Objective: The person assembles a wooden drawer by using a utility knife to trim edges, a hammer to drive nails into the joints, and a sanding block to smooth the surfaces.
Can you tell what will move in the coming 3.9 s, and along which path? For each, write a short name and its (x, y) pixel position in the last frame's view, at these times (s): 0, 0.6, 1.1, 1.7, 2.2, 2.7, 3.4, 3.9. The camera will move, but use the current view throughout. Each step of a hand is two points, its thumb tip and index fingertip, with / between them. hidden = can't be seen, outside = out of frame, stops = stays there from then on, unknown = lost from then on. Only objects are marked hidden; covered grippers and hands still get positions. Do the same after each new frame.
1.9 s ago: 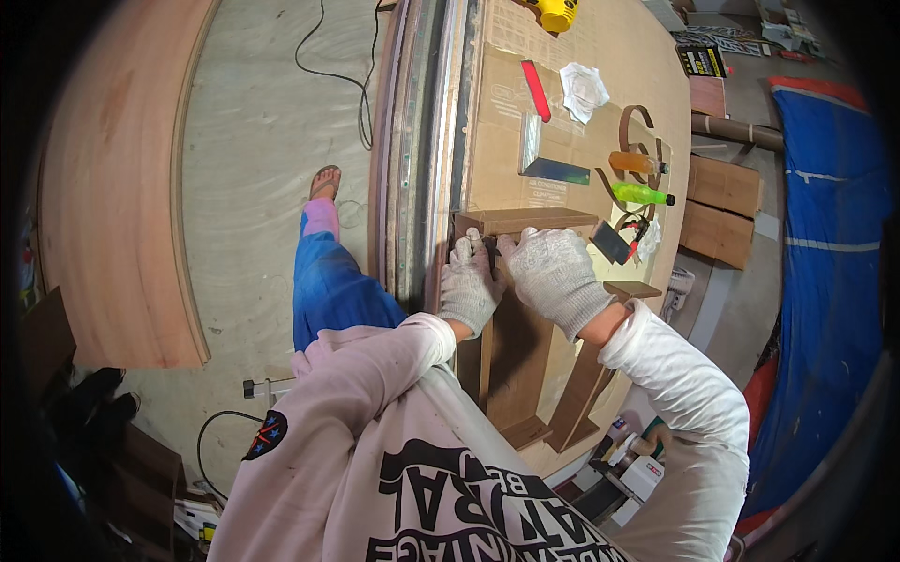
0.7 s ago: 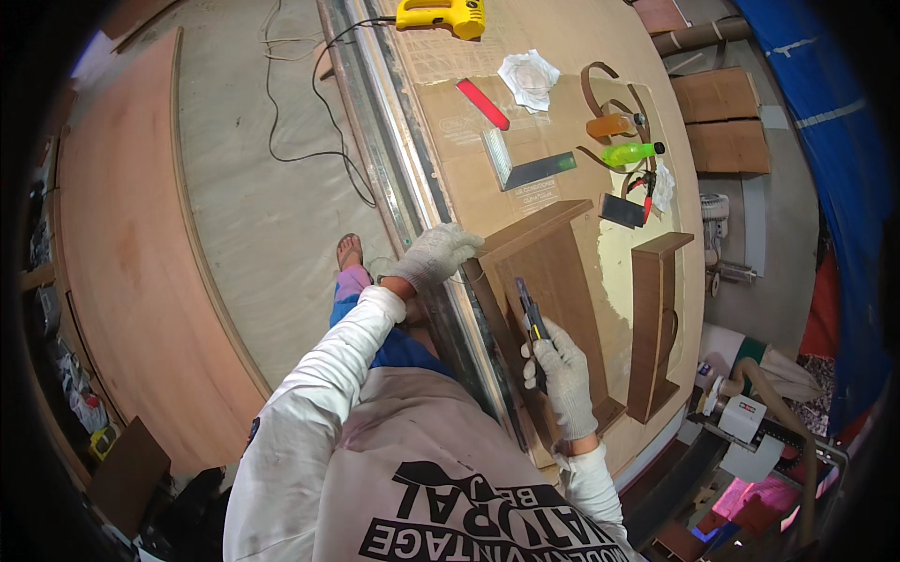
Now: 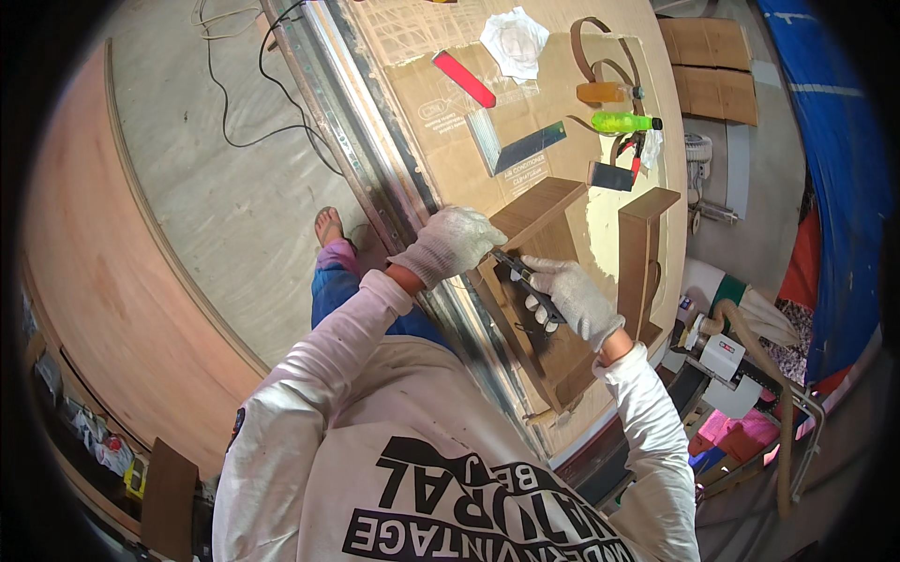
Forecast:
utility knife: (527, 281) (521, 285) (519, 282) (539, 308) (509, 386) (498, 393) (477, 470) (481, 477)
left hand: (487, 248)/(497, 240) (494, 245)/(503, 237) (491, 240)/(501, 231) (455, 237)/(462, 231) (380, 175)/(381, 162) (473, 299)/(507, 284) (500, 365)/(541, 365) (542, 391)/(553, 385)
right hand: (538, 278)/(523, 264) (528, 279)/(515, 272) (529, 277)/(516, 280) (554, 305)/(536, 296) (519, 385)/(506, 375) (500, 406)/(484, 399) (473, 480)/(465, 472) (479, 483)/(474, 475)

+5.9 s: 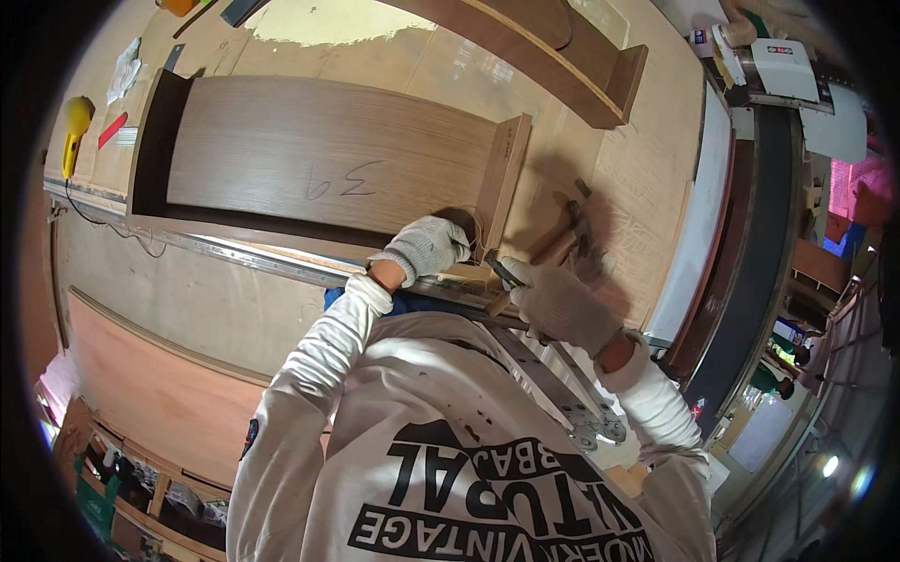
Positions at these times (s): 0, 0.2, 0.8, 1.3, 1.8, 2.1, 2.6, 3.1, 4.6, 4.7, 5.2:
utility knife: (503, 273) (499, 270) (493, 267) (492, 268) (490, 268) (489, 269) (520, 286) (507, 297) (500, 280) (490, 271) (483, 270)
left hand: (463, 255)/(464, 246) (447, 229)/(450, 217) (467, 262)/(464, 254) (467, 262)/(463, 254) (462, 261)/(463, 248) (466, 264)/(466, 250) (469, 255)/(466, 247) (473, 249)/(470, 246) (462, 288)/(461, 245) (464, 284)/(464, 243) (467, 279)/(467, 264)
right hand: (517, 296)/(509, 281) (511, 294)/(516, 291) (509, 287)/(506, 283) (511, 301)/(520, 300) (511, 296)/(514, 293) (505, 297)/(511, 289) (543, 314)/(533, 274) (530, 323)/(517, 277) (519, 302)/(506, 264) stops

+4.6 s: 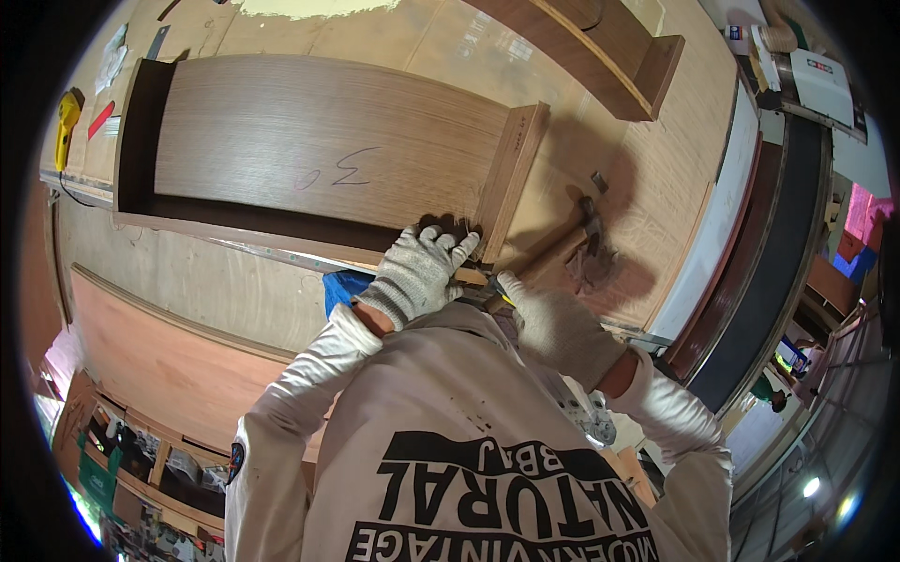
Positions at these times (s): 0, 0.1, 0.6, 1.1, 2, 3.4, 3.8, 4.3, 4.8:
utility knife: (501, 291) (491, 280) (483, 278) (483, 277) (499, 279) (540, 237) (529, 225) (539, 208) (539, 208)
wooden drawer marked 39: (321, 152) (321, 151) (319, 152) (322, 152) (320, 150) (324, 139) (324, 139) (324, 139) (310, 135)
left hand: (461, 289)/(463, 243) (464, 285)/(466, 242) (467, 279)/(468, 263) (461, 275)/(460, 265) (475, 287)/(490, 253) (561, 157)/(553, 148) (570, 167)/(569, 131) (338, 233)/(282, 214) (241, 198)/(205, 222)
right hand: (519, 317)/(509, 272) (517, 323)/(510, 276) (522, 324)/(507, 278) (503, 313)/(507, 279) (522, 307)/(518, 291) (537, 253)/(542, 230) (537, 240)/(546, 226) (504, 236)/(549, 209) (520, 190)/(548, 165)

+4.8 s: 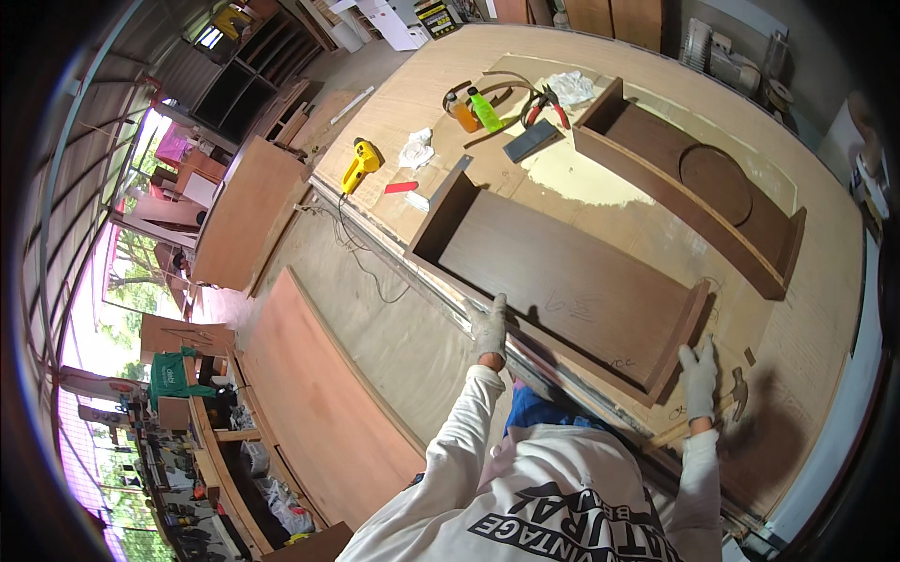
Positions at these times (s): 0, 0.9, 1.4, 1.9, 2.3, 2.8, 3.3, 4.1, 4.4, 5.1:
wooden drawer marked 39: (560, 281) (534, 257) (535, 255) (540, 260) (543, 266) (561, 275) (573, 265) (541, 261) (532, 255) (527, 232)
left hand: (505, 298)/(466, 302) (455, 238)/(452, 253) (430, 212)/(430, 226) (553, 318)/(539, 286) (497, 273)/(492, 247) (585, 372)/(595, 344) (581, 389)/(594, 375) (598, 389)/(595, 372) (518, 277)/(516, 256) (480, 161)/(474, 167)
right hand: (688, 352)/(710, 336) (647, 363)/(661, 372) (651, 356)/(665, 363) (645, 338)/(678, 339) (643, 340)/(677, 342) (641, 346)/(659, 341) (616, 359)/(640, 355) (682, 276)/(712, 273) (695, 280)/(729, 279) (505, 290)/(523, 280)

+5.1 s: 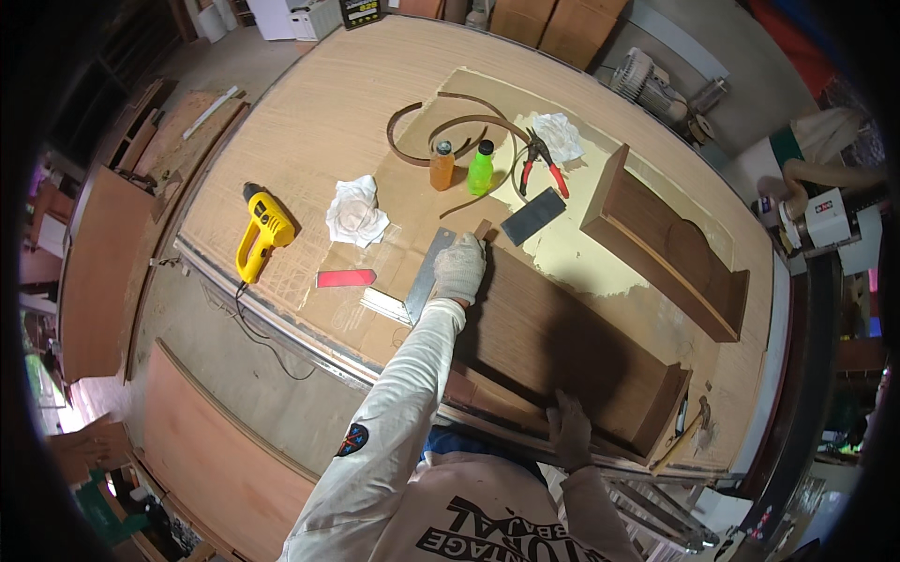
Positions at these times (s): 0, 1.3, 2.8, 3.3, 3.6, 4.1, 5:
red sanding block: (346, 278) (346, 278) (346, 278) (361, 271) (348, 278) (304, 354) (467, 537)
wooden drawer marked 39: (562, 344) (550, 347) (539, 358) (546, 357) (559, 355) (552, 341) (552, 341)
left hand: (483, 244)/(469, 248) (471, 275)/(457, 263) (358, 299)/(348, 282) (352, 277)/(352, 265) (346, 284)/(348, 267) (313, 358)/(309, 345) (464, 525)/(465, 531)
right hand: (551, 410)/(561, 392) (565, 425)/(567, 416) (558, 406)/(565, 396) (557, 403)/(563, 396) (554, 396)/(555, 398) (579, 405)/(585, 390) (681, 428)/(695, 423)

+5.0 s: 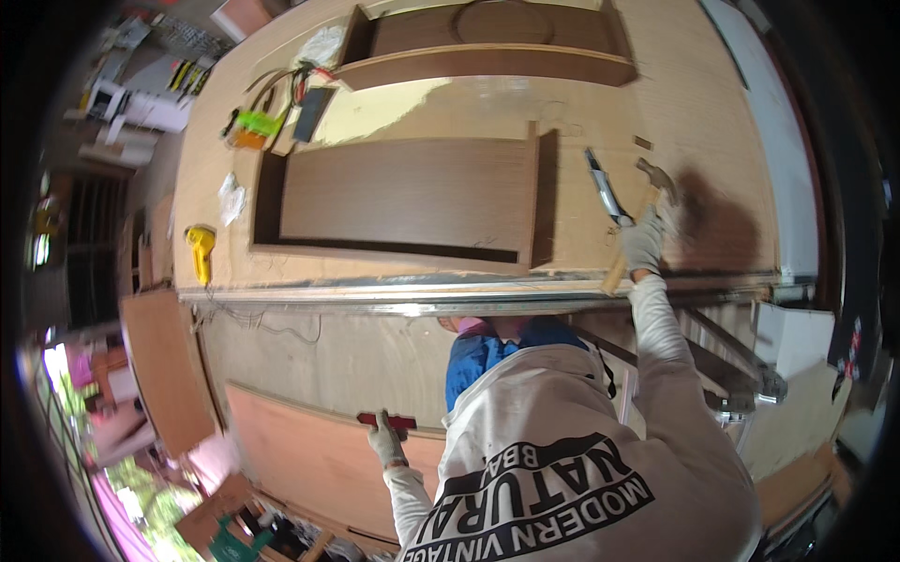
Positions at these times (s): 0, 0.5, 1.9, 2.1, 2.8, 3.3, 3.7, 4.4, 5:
wooden-handled claw hammer: (637, 222) (634, 224) (260, 372) (259, 361) (305, 240) (334, 263) (340, 266) (338, 267) (347, 257)
red sanding block: (387, 421) (385, 360) (247, 381) (243, 382) (233, 265) (242, 246) stops
left hand: (383, 409)/(394, 418) (381, 363)/(374, 347) (234, 384)/(243, 365) (231, 383)/(241, 367) (244, 267)/(249, 263) (251, 251)/(255, 244) stops
right hand: (631, 220)/(652, 206) (634, 213)/(647, 191) (263, 386)/(262, 373) (261, 376)/(260, 362) (293, 231)/(301, 222) (320, 262)/(329, 252) (326, 266)/(334, 257) (323, 266)/(333, 256) (331, 263)/(341, 247)

